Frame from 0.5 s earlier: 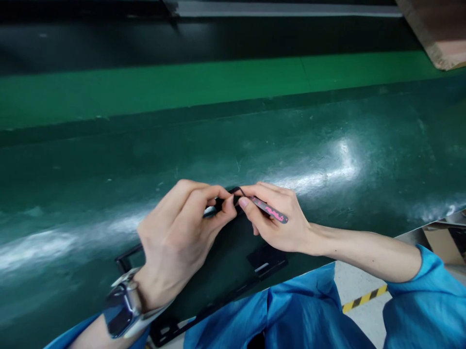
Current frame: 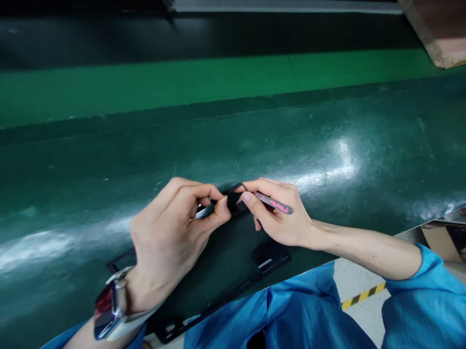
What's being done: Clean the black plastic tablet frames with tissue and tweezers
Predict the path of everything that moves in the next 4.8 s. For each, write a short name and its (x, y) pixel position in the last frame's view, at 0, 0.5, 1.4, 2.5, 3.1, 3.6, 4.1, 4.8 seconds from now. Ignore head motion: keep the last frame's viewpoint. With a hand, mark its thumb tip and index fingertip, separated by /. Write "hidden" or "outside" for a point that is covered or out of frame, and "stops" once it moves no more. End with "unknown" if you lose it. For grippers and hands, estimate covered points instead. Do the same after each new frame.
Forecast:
left hand: (222, 192)/(218, 198) (223, 197)/(229, 196) (226, 198)/(227, 196) unknown

